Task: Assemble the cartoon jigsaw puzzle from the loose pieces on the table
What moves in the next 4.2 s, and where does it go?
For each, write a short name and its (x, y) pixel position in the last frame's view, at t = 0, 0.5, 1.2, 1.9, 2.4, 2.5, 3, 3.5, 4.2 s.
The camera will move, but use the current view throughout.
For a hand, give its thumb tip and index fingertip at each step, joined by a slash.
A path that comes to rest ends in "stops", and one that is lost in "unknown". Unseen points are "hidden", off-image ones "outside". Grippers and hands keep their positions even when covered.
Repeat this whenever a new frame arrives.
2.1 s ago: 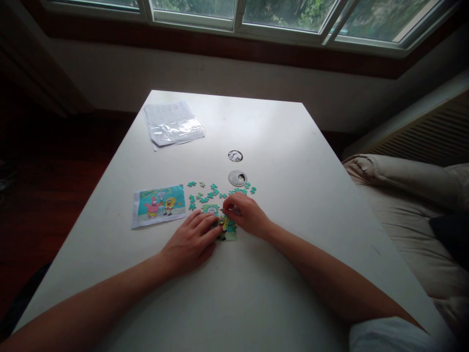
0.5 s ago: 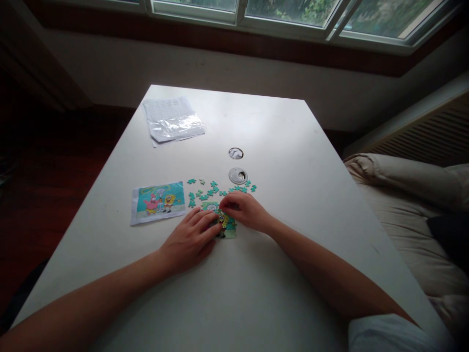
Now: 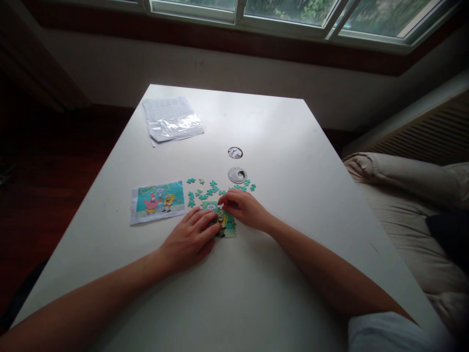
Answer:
small teal puzzle piece: (221, 205) (221, 206) (225, 200) (230, 194) stops
left hand: (212, 238)/(223, 227) (211, 238)/(223, 227) (211, 238)/(223, 227) (211, 238)/(223, 227) (212, 239)/(224, 230) (213, 245)/(224, 239) (216, 259)/(224, 255) (216, 258)/(224, 254) (216, 253)/(226, 246)
right hand: (226, 207)/(220, 207) (225, 210)/(219, 210) (229, 202)/(225, 198) (233, 198)/(230, 193) stops

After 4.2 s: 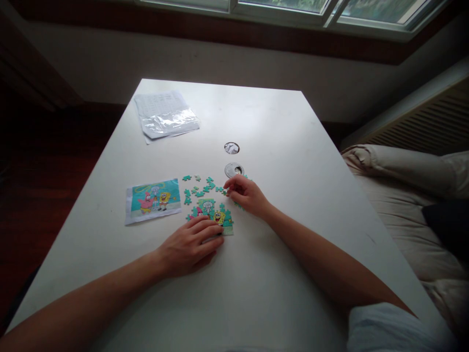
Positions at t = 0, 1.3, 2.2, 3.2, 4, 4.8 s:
left hand: (213, 250)/(223, 243) (214, 248)/(226, 234) stops

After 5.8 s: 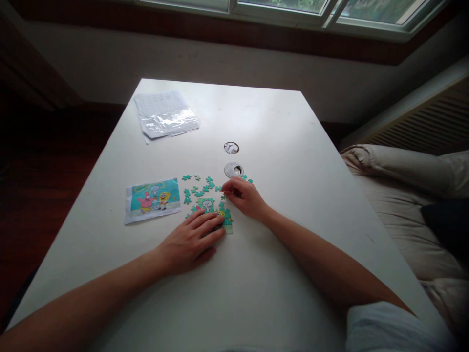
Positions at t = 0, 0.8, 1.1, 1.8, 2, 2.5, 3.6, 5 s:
green puzzle edge piece: hidden hidden hidden (222, 195) (222, 195) (222, 195) (221, 198) (217, 205)
left hand: (214, 248)/(225, 233) (211, 240)/(221, 234) (210, 238)/(219, 231) (210, 238)/(220, 230) (210, 239)/(222, 230) (210, 239)/(221, 230) (211, 244)/(222, 236) (214, 250)/(224, 241)
right hand: (227, 192)/(223, 193) (229, 188)/(225, 189) (228, 190)/(224, 191) (241, 179)/(238, 177) (244, 189)/(240, 189) (253, 189)/(248, 189) (223, 204)/(221, 198) (222, 204)/(216, 205)

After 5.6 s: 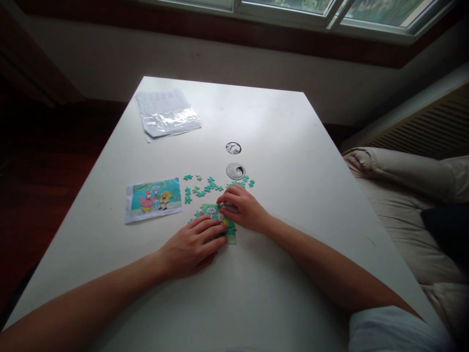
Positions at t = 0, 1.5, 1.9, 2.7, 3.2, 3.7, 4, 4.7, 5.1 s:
right hand: (221, 210)/(218, 206) (244, 187)/(237, 186) (261, 172)/(254, 171) (252, 178)/(245, 177) stops

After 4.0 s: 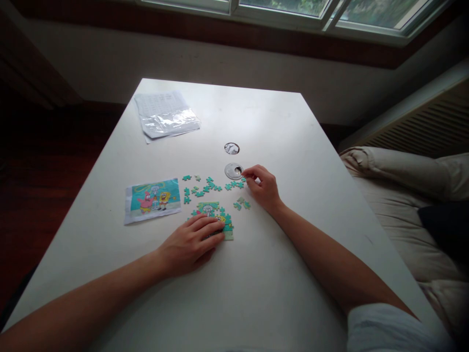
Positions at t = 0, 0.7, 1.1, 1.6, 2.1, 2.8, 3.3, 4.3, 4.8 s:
right hand: (250, 179)/(243, 177) (249, 179)/(243, 177) (249, 179)/(243, 177) (249, 179)/(242, 177) (250, 179)/(242, 177) (255, 172)/(250, 169) (254, 172)/(249, 171) (247, 180)/(245, 176) (246, 181)/(244, 178)

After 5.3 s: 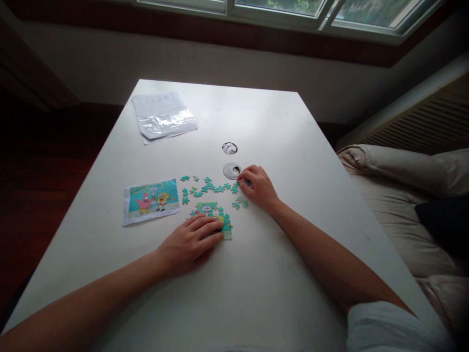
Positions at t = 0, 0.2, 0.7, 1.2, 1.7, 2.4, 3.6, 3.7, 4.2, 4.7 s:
turquoise puzzle piece: (239, 180) (240, 178) (238, 182) (229, 185) (227, 189) (220, 198) (215, 208) stops
right hand: (241, 181)/(238, 181) (245, 179)/(239, 179) (242, 180)/(238, 181) (229, 188)/(228, 185) (230, 191)/(230, 191) (221, 202)/(217, 198) (217, 210)/(218, 212) (216, 210)/(218, 213) (221, 205)/(217, 209) (223, 210)/(216, 214)

